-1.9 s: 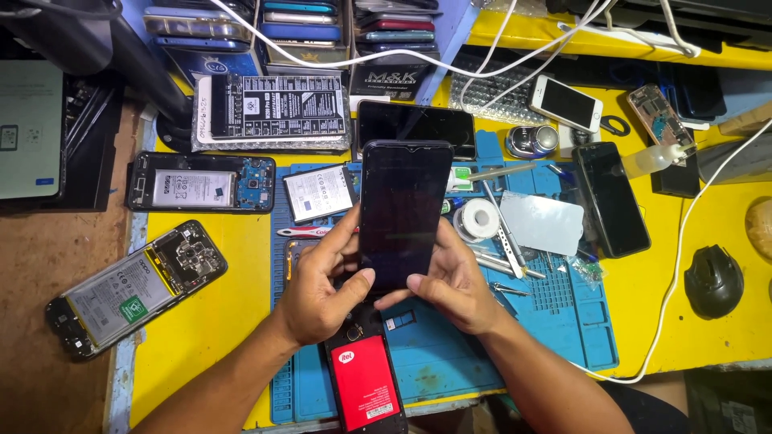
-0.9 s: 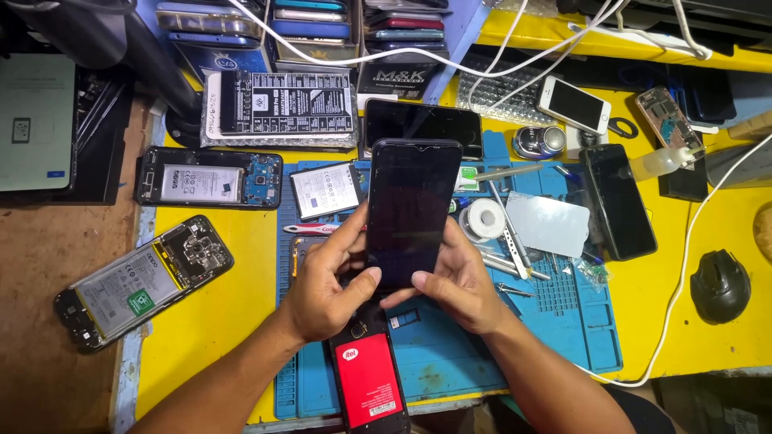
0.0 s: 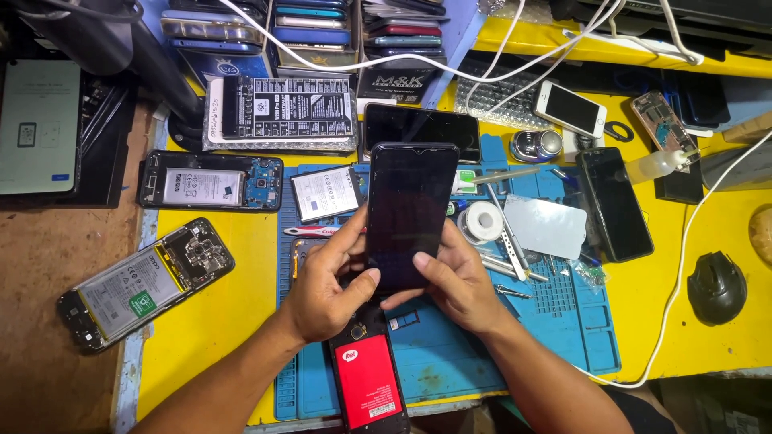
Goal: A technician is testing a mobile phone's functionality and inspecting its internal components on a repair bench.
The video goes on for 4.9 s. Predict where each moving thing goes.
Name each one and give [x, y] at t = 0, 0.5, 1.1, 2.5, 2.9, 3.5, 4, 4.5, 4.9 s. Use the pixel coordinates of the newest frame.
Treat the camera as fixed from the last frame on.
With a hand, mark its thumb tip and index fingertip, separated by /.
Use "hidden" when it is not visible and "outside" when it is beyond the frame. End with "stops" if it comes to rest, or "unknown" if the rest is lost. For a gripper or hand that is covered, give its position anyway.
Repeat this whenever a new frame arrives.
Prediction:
black smartphone with teardrop notch: [408, 217] [407, 215] [406, 216] [410, 220] [411, 220] [412, 221] [408, 216] [410, 220] [388, 238]
left hand: [372, 277]/[378, 201] [376, 275]/[376, 200] [372, 276]/[376, 203] [380, 272]/[380, 193] [379, 273]/[381, 195] [381, 274]/[383, 196] [381, 267]/[379, 198] [382, 271]/[379, 203] [343, 233]/[346, 195]
right hand: [417, 262]/[405, 217] [406, 279]/[402, 219] [432, 255]/[405, 215] [420, 277]/[407, 213] [420, 281]/[407, 214] [420, 278]/[407, 213] [413, 274]/[407, 214] [415, 261]/[407, 213] [399, 285]/[390, 231]

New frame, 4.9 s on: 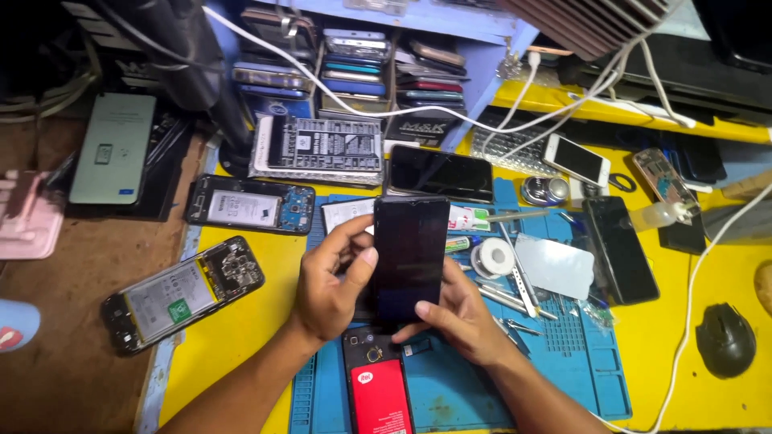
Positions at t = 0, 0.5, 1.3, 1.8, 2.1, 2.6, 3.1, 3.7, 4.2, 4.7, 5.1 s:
black smartphone with teardrop notch: [409, 262] [388, 273] [415, 257] [415, 257] [415, 258] [421, 260] [428, 265] [411, 250] [415, 252] [416, 252] [416, 243]
left hand: [370, 254]/[374, 222] [355, 232]/[357, 220] [380, 256]/[391, 268] [381, 256]/[391, 266] [378, 254]/[393, 250] [388, 261]/[401, 255] [393, 262]/[406, 257] [370, 251]/[390, 248] [375, 254]/[391, 248] [382, 254]/[391, 246] [381, 244]/[393, 237]
right hand: [417, 306]/[410, 256] [400, 322]/[391, 263] [420, 306]/[415, 247] [420, 307]/[415, 247] [421, 306]/[415, 246] [432, 280]/[422, 245] [440, 273]/[431, 242] [423, 314]/[408, 251] [402, 320]/[408, 250] [409, 300]/[414, 247] [424, 290]/[423, 235]

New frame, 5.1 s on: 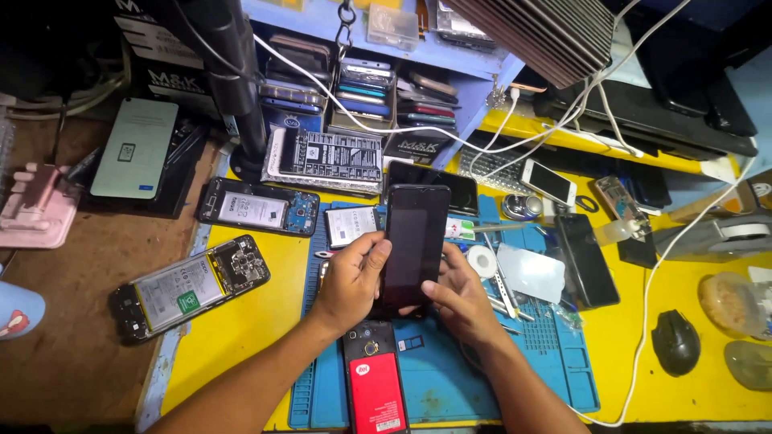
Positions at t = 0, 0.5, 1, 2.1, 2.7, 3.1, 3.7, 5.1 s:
black smartphone with teardrop notch: [414, 246] [412, 256] [396, 253] [394, 247] stops
left hand: [384, 245]/[392, 241] [382, 248]/[393, 246] [366, 240]/[385, 245] [360, 232]/[380, 241] [362, 238]/[383, 245] stops
right hand: [421, 287]/[419, 240] [422, 264]/[413, 242] [391, 276]/[397, 236] [384, 302]/[390, 239] [376, 313]/[396, 245] stops

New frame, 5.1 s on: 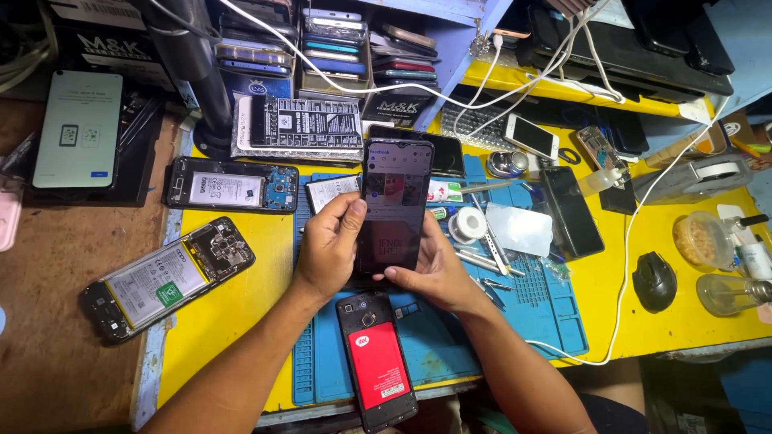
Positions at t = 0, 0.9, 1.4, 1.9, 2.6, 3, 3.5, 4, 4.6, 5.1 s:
right hand: [380, 278]/[391, 208] [382, 276]/[391, 210] [380, 278]/[392, 209] [381, 277]/[393, 209] [381, 278]/[392, 211] [382, 278]/[393, 211] [384, 274]/[393, 208] [394, 275]/[393, 210] stops

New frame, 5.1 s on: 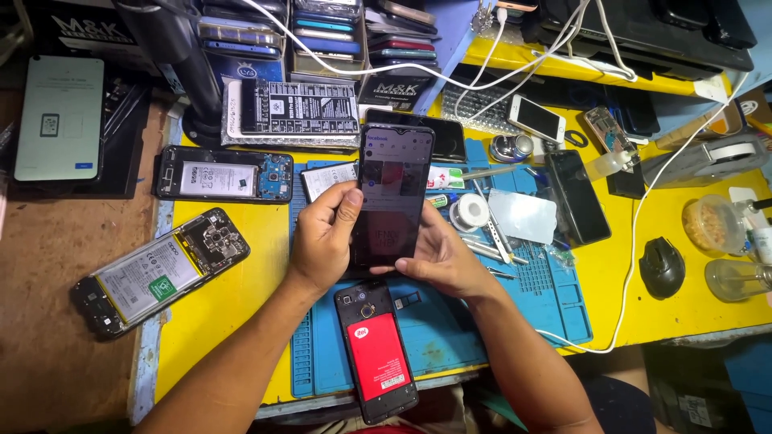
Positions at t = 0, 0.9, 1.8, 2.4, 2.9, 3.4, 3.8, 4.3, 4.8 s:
right hand: [393, 269]/[388, 197] [400, 253]/[388, 197] [411, 233]/[390, 202] [421, 215]/[390, 199] [428, 212]/[389, 195] [428, 214]/[389, 192] [427, 214]/[388, 192] [429, 214]/[388, 191] [417, 230]/[389, 200]

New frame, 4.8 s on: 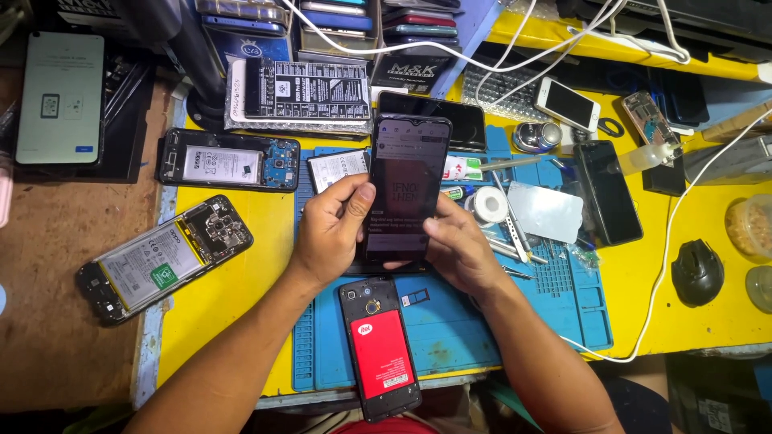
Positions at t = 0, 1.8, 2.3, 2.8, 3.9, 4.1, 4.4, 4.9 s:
black smartphone with teardrop notch: [407, 188] hidden hidden hidden [397, 159] stops

